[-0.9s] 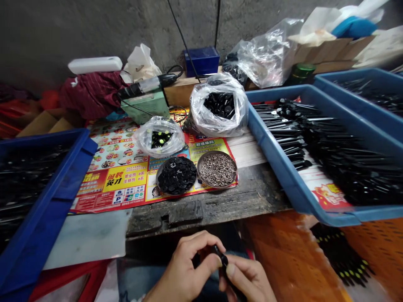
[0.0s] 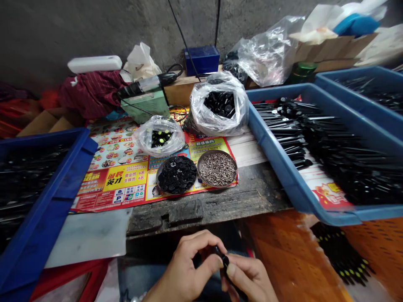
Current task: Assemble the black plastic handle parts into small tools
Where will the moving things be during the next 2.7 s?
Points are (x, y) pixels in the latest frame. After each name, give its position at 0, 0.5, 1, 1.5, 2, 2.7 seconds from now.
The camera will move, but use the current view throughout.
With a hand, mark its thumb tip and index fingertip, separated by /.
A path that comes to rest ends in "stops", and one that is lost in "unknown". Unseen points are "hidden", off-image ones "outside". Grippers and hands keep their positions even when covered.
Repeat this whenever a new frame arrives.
right hand: (226, 263)/(222, 294) (226, 260)/(221, 287) (225, 259)/(221, 285) (227, 261)/(223, 294) (226, 259)/(222, 292) (226, 259)/(222, 289)

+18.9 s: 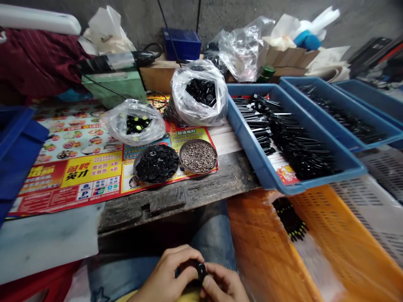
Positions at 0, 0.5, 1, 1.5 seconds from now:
black plastic handle assembly: (201, 272) (204, 266) (204, 267) (205, 262)
left hand: (193, 271)/(202, 269) (193, 263)/(199, 270) (192, 261)/(199, 272) (197, 256)/(198, 268)

